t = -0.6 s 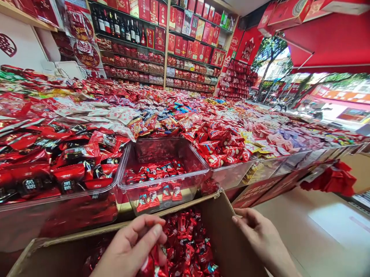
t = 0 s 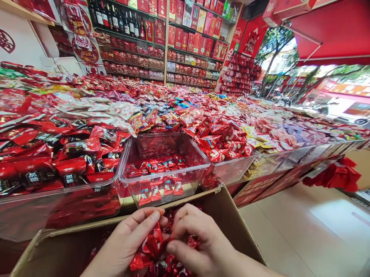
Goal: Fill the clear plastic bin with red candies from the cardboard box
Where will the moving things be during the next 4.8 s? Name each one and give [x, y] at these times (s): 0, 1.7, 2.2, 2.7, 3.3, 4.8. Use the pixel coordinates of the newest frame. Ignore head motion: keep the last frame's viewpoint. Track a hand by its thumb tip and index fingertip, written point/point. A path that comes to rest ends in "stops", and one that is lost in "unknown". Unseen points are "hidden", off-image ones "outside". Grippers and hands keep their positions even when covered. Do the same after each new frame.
red wrapped candy: [155, 241] [173, 155] hidden hidden hidden hidden
red wrapped candy: hidden hidden hidden [157, 234] [167, 218] [151, 152]
right hand: [169, 247]/[174, 248] [166, 148]/[173, 153] unknown

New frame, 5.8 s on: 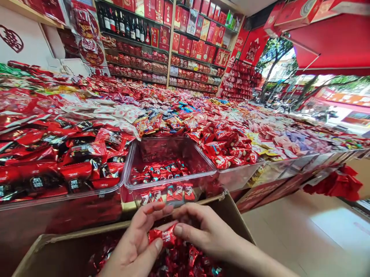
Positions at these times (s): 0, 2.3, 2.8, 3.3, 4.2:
red wrapped candy: hidden hidden hidden [169, 248] [175, 237]
right hand: [176, 241]/[173, 233] outside/[174, 272] unknown

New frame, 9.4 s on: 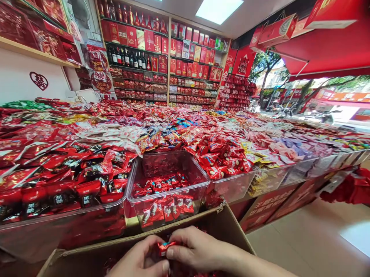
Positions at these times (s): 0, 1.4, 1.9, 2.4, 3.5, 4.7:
red wrapped candy: hidden hidden hidden outside [173, 249] [175, 257]
right hand: [168, 257]/[171, 262] [182, 227]/[176, 237] outside/[186, 262] outside/[157, 238] [182, 253]/[185, 209] [176, 271]/[180, 218]

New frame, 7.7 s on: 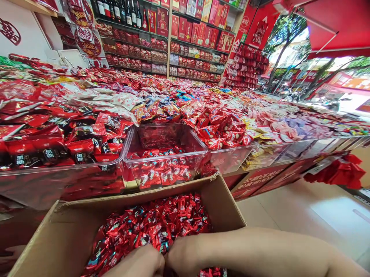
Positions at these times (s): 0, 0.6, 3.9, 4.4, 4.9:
red wrapped candy: hidden [160, 245] hidden [161, 156] hidden
left hand: [166, 272]/outside [158, 264]/[162, 255] unknown
right hand: outside/[181, 276] [165, 260]/[165, 246] unknown

